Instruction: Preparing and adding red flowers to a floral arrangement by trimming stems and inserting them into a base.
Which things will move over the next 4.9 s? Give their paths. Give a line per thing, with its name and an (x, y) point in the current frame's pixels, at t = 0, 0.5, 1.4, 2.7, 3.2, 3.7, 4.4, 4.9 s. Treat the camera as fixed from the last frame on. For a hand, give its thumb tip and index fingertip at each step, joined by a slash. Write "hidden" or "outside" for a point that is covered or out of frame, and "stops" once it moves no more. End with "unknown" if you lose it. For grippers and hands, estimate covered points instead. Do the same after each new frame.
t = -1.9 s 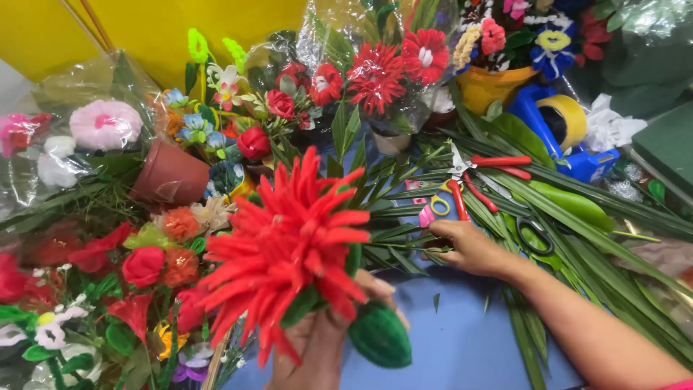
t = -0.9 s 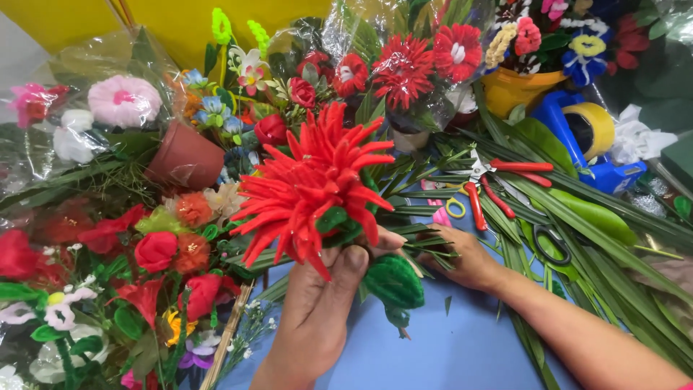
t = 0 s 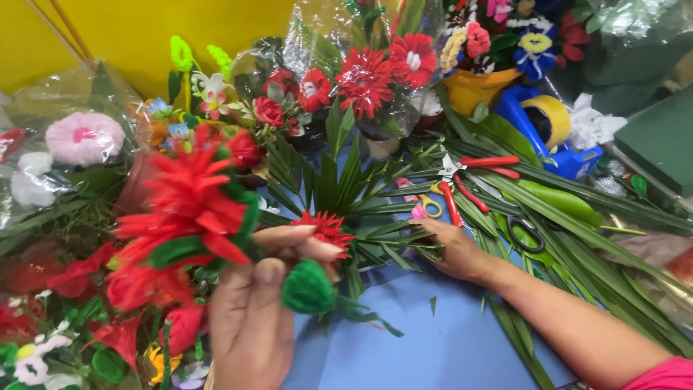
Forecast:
red pipe-cleaner flower with green stem: (189, 222) (112, 242) (127, 269) (211, 304) (215, 305) (216, 302) (278, 317) (249, 308)
pink utility knife: (417, 209) (417, 209) (462, 165) (467, 172) (467, 164) (461, 167) (446, 182) (445, 184)
red-handled pruning shears: (461, 171) (461, 171) (461, 171) (453, 172) (452, 158) (453, 156) (449, 166) (449, 166)
left hand: (267, 267)/(304, 234) (217, 288)/(250, 255) (185, 310)/(224, 270) (171, 323)/(203, 272) (181, 335)/(210, 269) (176, 320)/(210, 273) (171, 314)/(210, 273) unknown
right hand: (414, 250)/(408, 229) (422, 239)/(413, 219) (478, 177)/(477, 169) (456, 204)/(461, 185) (454, 197)/(450, 183) (450, 206)/(455, 195) (467, 190)/(467, 167) (460, 194)/(463, 184)

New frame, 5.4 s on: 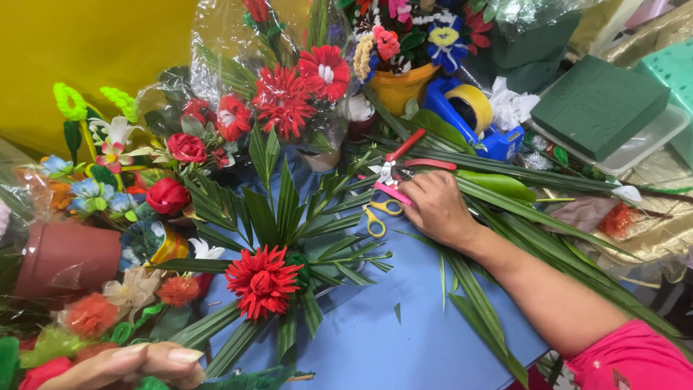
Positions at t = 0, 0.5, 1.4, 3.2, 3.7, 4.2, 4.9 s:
red pipe-cleaner flower with green stem: (146, 383) (27, 354) (23, 365) (31, 363) (27, 368) (22, 373) outside
pink utility knife: (393, 194) (391, 198) (387, 205) stops
left hand: outside/(135, 350) (110, 377)/(141, 318) outside/(136, 333) outside/(139, 341) unknown
right hand: (404, 204)/(402, 190) (411, 211)/(399, 191) (411, 215)/(394, 195) (413, 223)/(388, 199) (395, 226)/(388, 203) (385, 234)/(376, 222) (368, 268)/(356, 250)

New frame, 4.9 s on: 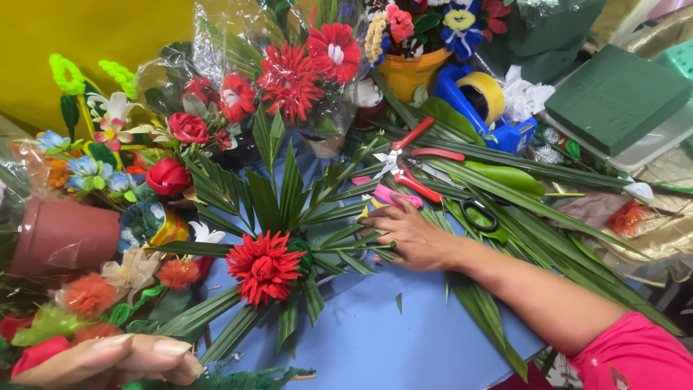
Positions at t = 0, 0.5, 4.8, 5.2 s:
red pipe-cleaner flower with green stem: (222, 383) (219, 382) (203, 266) (437, 247)
left hand: outside/(123, 341) outside/(120, 340) (246, 313)/(229, 237) (429, 287)/(445, 282)
right hand: (372, 260)/(360, 241) (361, 250)/(355, 238) (409, 185)/(414, 176) (409, 187)/(414, 177)

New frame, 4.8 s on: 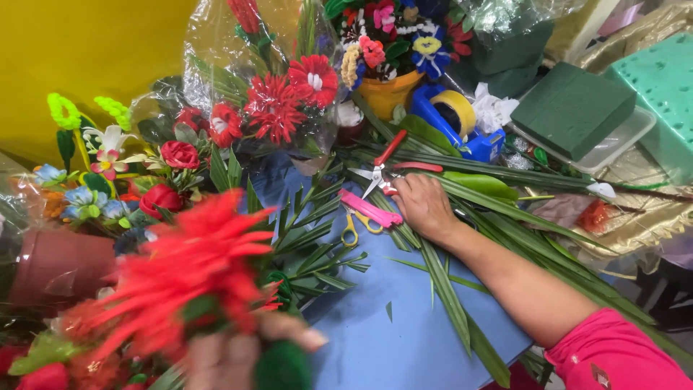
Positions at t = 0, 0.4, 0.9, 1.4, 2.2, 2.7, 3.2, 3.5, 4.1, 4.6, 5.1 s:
red pipe-cleaner flower with green stem: (195, 282) (420, 254) (410, 250) (408, 245) (408, 245) (398, 240) stops
pink utility knife: (369, 209) (369, 209) (369, 209) (369, 209) (376, 202) (375, 208) (375, 208) (375, 208) (375, 208) (375, 206) (384, 201)
left hand: (236, 322)/(219, 254) (414, 293)/(430, 287) (410, 284)/(425, 272) (410, 286)/(425, 271) (410, 286)/(426, 269) (406, 281)/(417, 262) (407, 282)/(419, 264) (406, 282)/(420, 264) (406, 283)/(419, 263) (412, 288)/(425, 267) (412, 289)/(424, 266)
right hand: (394, 197)/(399, 188) (394, 199)/(399, 189) (399, 193)/(403, 181) (380, 213)/(389, 200) (390, 205)/(395, 200) (396, 198)/(395, 194) (408, 190)/(402, 177) (401, 190)/(398, 178) (401, 190)/(399, 182) (381, 219)/(391, 203) (390, 212)/(403, 203)

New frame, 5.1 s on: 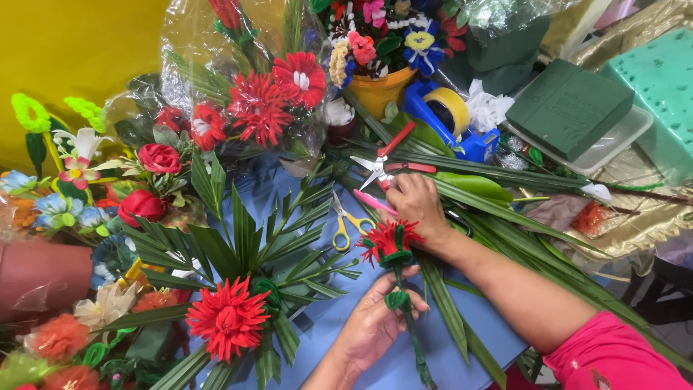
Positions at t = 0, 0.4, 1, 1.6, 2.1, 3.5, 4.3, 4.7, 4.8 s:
red pipe-cleaner flower with green stem: (391, 247) (388, 247) (381, 242) (383, 240) (388, 221) (410, 214) (411, 209) (390, 216) (390, 216)
left hand: (403, 295)/(416, 270) (400, 291)/(415, 270) (394, 288)/(408, 268) (386, 285)/(396, 284) (406, 294)/(418, 286) (394, 286)/(410, 291) (394, 290)/(405, 283) (399, 298)/(404, 285) (396, 297)/(400, 280)
right hand: (382, 213)/(394, 204) (384, 195)/(385, 189) (404, 221)/(414, 232) (399, 281)/(380, 279) (395, 263)/(391, 266) (401, 273)/(393, 266) (398, 250)/(397, 260) (398, 260)/(403, 274) (399, 260)/(400, 270)

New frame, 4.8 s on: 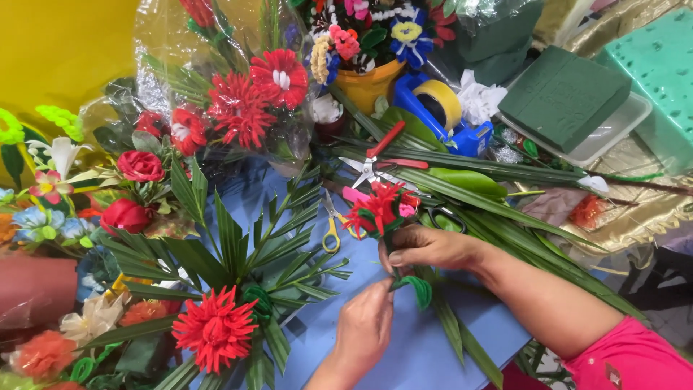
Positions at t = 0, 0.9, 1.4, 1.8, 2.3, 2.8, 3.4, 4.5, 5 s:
red pipe-cleaner flower with green stem: (380, 216) (374, 248) (403, 206) (403, 226) (435, 290) (440, 213) (438, 214) (409, 336) (390, 337)
left hand: (388, 298)/(392, 281) (402, 306)/(407, 288) (389, 298)/(398, 283) (382, 284)/(399, 285) (384, 286)/(393, 292) (379, 290)/(404, 300) (378, 284)/(394, 282) (374, 281)/(382, 280) (380, 283)/(402, 286)
right hand: (390, 261)/(392, 271) (414, 289)/(397, 287) (401, 261)/(395, 256) (393, 260)/(386, 253) (399, 281)/(397, 275) (409, 252)/(401, 256) (404, 249)/(395, 255) (397, 279)/(368, 290) (399, 282)/(384, 282)

